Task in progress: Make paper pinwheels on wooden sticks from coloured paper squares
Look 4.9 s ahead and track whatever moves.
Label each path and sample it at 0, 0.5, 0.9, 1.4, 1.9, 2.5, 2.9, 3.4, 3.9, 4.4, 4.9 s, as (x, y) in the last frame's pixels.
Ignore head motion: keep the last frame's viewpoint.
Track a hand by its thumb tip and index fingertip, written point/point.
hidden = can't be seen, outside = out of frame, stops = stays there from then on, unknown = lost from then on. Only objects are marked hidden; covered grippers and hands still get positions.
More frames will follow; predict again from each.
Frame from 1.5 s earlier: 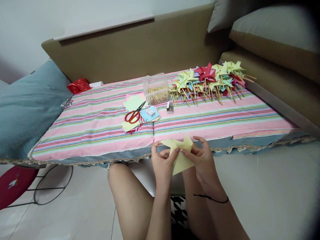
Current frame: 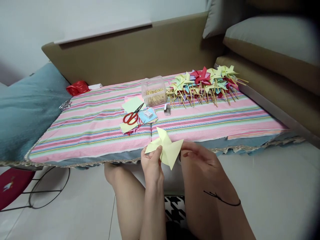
yellow paper pinwheel: (165, 147) (170, 150) (173, 150) (173, 150) (174, 151) (186, 151) (180, 161) (177, 155) (178, 155) (182, 155) (170, 156)
left hand: (162, 145)/(152, 143) (169, 150)/(152, 152) (172, 152)/(153, 151) (172, 152)/(153, 149) (171, 153)/(154, 154) (159, 149)/(156, 147) (179, 161)/(166, 150) (175, 154)/(158, 151) (179, 157)/(160, 150) (181, 158)/(162, 150) (169, 154)/(154, 146)
right hand: (190, 153)/(184, 144) (177, 153)/(179, 154) (176, 152)/(187, 146) (176, 152)/(190, 141) (175, 152)/(188, 139) (187, 153)/(198, 140) (179, 162)/(188, 146) (178, 158)/(190, 143) (180, 157)/(192, 143) (184, 157)/(196, 144) unknown

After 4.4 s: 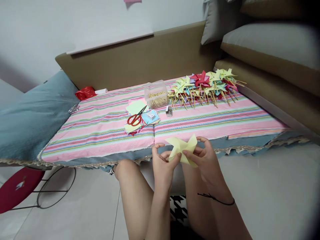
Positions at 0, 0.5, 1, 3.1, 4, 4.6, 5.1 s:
yellow paper pinwheel: (182, 150) (172, 152) (160, 113) (156, 106) stops
left hand: (182, 152)/(165, 147) (171, 149)/(156, 143) (158, 112)/(147, 110) (155, 105)/(146, 107) stops

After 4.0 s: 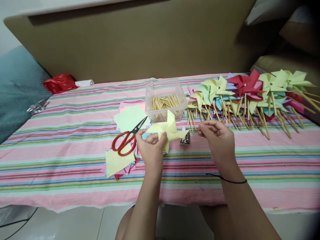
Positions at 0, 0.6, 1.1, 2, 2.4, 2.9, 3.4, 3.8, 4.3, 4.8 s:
yellow paper pinwheel: (167, 132) (164, 131) (165, 130) (172, 133) (176, 132) stops
metal thumbtack: hidden hidden hidden (187, 138) (182, 137) stops
left hand: (165, 132)/(147, 131) (163, 131)/(144, 130) (163, 131)/(145, 130) (171, 134)/(152, 131) (178, 135)/(158, 132) stops
right hand: (200, 125)/(202, 125) (193, 147)/(191, 148) (189, 151)/(184, 151) (187, 140)/(189, 137) (183, 136)/(184, 137) (181, 135)/(183, 137) (180, 136)/(183, 138) (182, 136)/(185, 138) stops

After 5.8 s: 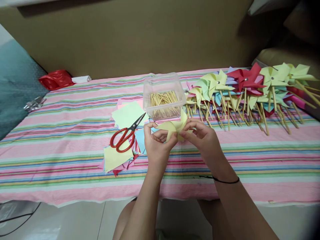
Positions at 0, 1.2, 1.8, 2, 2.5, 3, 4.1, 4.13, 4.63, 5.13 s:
yellow paper pinwheel: (176, 128) (181, 133) (181, 134) (181, 135) (182, 134) (181, 132) (144, 131) (143, 133) (137, 135) (136, 136)
left hand: (178, 133)/(158, 129) (180, 135)/(161, 130) (179, 135)/(160, 130) (178, 135)/(160, 131) (180, 135)/(162, 132) (176, 130)/(162, 127) (143, 131)/(137, 127) (141, 131)/(136, 127) (130, 133)/(129, 129) (129, 132)/(129, 127)
right hand: (180, 132)/(186, 131) (183, 136)/(194, 114) (182, 136)/(194, 115) (183, 136)/(194, 115) (182, 135)/(193, 112) (181, 133)/(193, 113) (177, 128)/(178, 122) (177, 127)/(177, 123) (159, 99)/(162, 95) (161, 92)/(162, 91)

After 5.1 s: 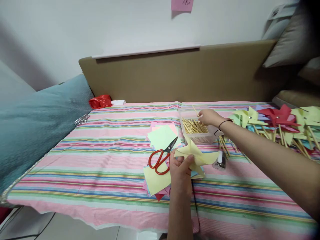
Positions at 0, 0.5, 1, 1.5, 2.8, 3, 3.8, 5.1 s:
yellow paper pinwheel: (195, 157) (220, 163) (231, 162) (252, 179) (242, 184) stops
wooden stick: (198, 114) (232, 148) (245, 153) (249, 164) (244, 170) stops
left hand: (193, 154)/(182, 148) (218, 159)/(200, 148) (232, 158)/(211, 148) (251, 168)/(214, 154) (240, 175)/(208, 158) (242, 175)/(208, 157) (234, 167)/(209, 157) (234, 166)/(206, 161)
right hand: (198, 118)/(198, 117) (232, 155)/(228, 156) (249, 156)/(237, 152) (257, 167)/(252, 171) (254, 172)/(252, 173) (252, 172)/(253, 174) (253, 172)/(249, 171) (250, 171)/(248, 173)

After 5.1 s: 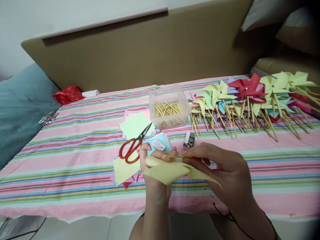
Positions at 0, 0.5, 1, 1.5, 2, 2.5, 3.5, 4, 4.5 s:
yellow paper pinwheel: (175, 171) (173, 167) (170, 176) (168, 174) (157, 143) (159, 138) (293, 73) (285, 74) (276, 76)
wooden stick: (179, 157) (177, 157) (175, 162) (174, 162) (177, 157) (177, 154) (297, 103) hidden hidden
metal thumbtack: hidden hidden hidden hidden hidden (159, 139) (292, 73) hidden hidden
left hand: (166, 155)/(151, 151) (170, 156)/(148, 153) (159, 162)/(144, 145) (160, 159)/(142, 147) (156, 142)/(141, 141) (169, 140)/(147, 136) (170, 133)/(157, 130) (170, 129)/(158, 127) (153, 132)/(145, 131)
right hand: (188, 156)/(183, 159) (187, 157)/(180, 160) (186, 161)/(180, 165) (179, 162)/(177, 166) (183, 164)/(183, 165) (182, 162)/(189, 170) (298, 106)/(292, 110) unknown

